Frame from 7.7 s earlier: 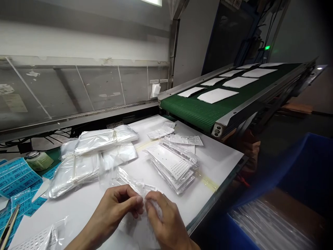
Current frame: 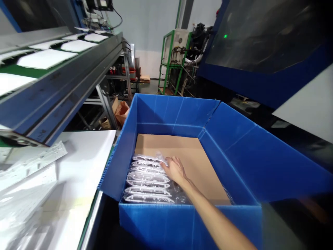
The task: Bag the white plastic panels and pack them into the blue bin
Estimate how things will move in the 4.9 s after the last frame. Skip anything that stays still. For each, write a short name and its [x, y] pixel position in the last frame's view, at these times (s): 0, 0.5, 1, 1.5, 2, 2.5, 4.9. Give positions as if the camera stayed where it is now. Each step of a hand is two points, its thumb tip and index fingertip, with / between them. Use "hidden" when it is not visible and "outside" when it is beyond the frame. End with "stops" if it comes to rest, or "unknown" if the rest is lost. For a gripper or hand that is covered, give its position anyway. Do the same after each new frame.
stack of bagged white panels: [23, 208] [23, 208] [28, 219] [36, 204] [16, 215] outside [152, 174]

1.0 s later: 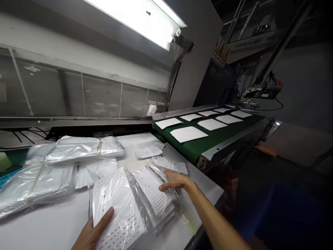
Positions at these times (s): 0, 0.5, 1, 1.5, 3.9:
white perforated plastic panel: [117, 210] [109, 212] [121, 212] [148, 191] hidden
clear plastic bag: [118, 207] [109, 210] [121, 212] [149, 194] hidden
stack of bagged white panels: [155, 187] [161, 185] [161, 183] [162, 181] outside
left hand: [115, 205]/[112, 205] [102, 208]/[103, 203] [113, 201]/[115, 197] [147, 175]/[144, 171] outside
right hand: [161, 190]/[164, 169] [169, 173]/[166, 171] unknown

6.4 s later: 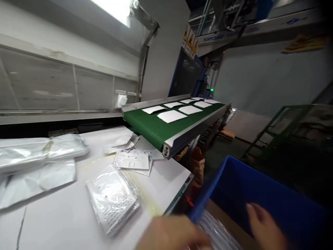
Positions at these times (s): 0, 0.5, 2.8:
white perforated plastic panel: [118, 144] [122, 143] outside
right hand: [252, 210]/[255, 207] [154, 186]/[153, 176] outside

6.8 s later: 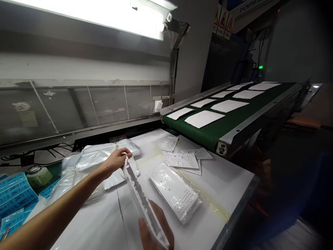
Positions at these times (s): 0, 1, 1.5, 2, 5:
white perforated plastic panel: [145, 203] [132, 177] [142, 217] [131, 210] hidden
clear plastic bag: [121, 174] [126, 165] [132, 186] [137, 179] hidden
wide white perforated panel: [203, 119] [203, 119] [203, 119] [203, 119] [200, 128]
left hand: [133, 154]/[130, 157] [126, 163]/[125, 168] [120, 198]/[121, 215] [121, 206]/[130, 193] [171, 130]/[173, 118]
right hand: [143, 214]/[147, 200] [139, 194]/[136, 178] [150, 236]/[142, 228] [146, 223]/[151, 201] [201, 142]/[199, 140]

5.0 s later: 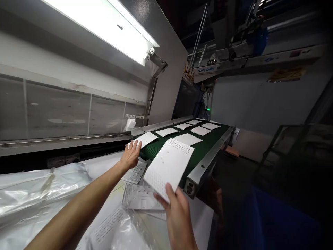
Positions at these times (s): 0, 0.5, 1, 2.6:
wide white perforated panel: [169, 167] outside hidden hidden
narrow white perforated panel: [144, 140] [124, 169] hidden hidden
left hand: [138, 157]/[142, 142] [111, 164]/[115, 157] unknown

